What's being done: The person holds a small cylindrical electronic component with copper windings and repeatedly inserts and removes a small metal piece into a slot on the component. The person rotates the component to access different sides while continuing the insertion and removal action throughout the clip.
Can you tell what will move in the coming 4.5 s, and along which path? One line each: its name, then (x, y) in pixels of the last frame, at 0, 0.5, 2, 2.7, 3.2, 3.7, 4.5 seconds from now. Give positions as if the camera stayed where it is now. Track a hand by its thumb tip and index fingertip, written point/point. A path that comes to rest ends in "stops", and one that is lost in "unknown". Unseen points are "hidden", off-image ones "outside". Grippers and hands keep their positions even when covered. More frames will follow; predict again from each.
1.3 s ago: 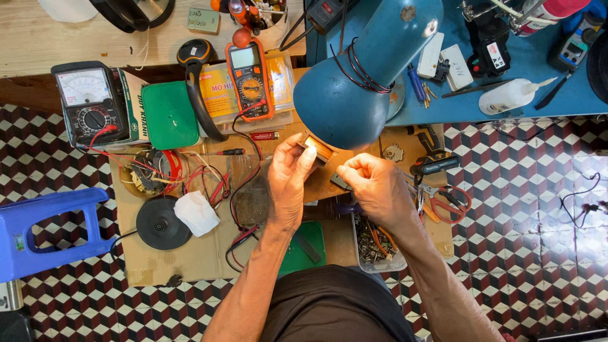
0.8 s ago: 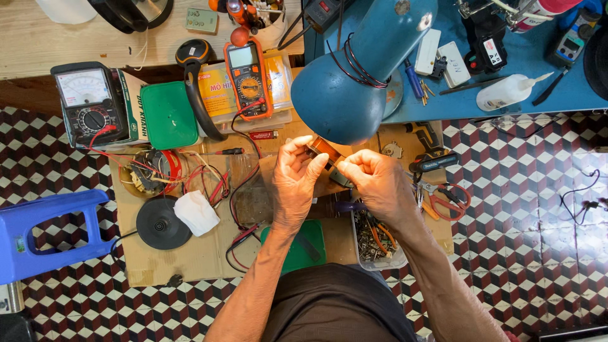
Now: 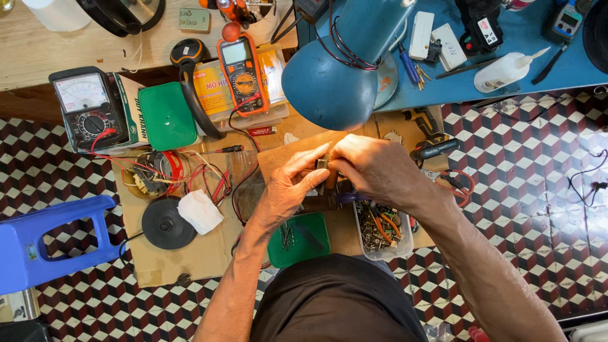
small copper-wound coil component: (325, 175) (330, 181) (335, 179) (314, 156) stops
left hand: (325, 174)/(327, 147) (321, 179)/(323, 157) (329, 191)/(322, 148) (299, 159)/(300, 141) (295, 155)/(298, 145) (297, 152)/(300, 137) (299, 152)/(295, 136)
right hand: (333, 166)/(338, 157) (335, 163)/(341, 151) (340, 154)/(346, 151) (336, 163)/(339, 165) (337, 167)/(338, 170) (337, 166)/(339, 165) (336, 167)/(336, 164)

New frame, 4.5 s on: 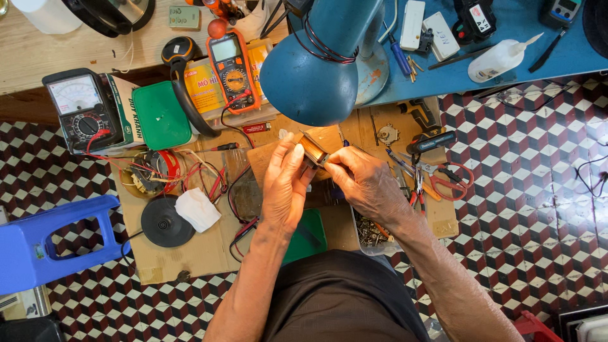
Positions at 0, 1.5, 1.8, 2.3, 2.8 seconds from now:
right hand: (331, 166)/(331, 163) (332, 165)/(335, 153) (334, 164)/(336, 154) (335, 164)/(336, 144) (332, 169)/(333, 167)

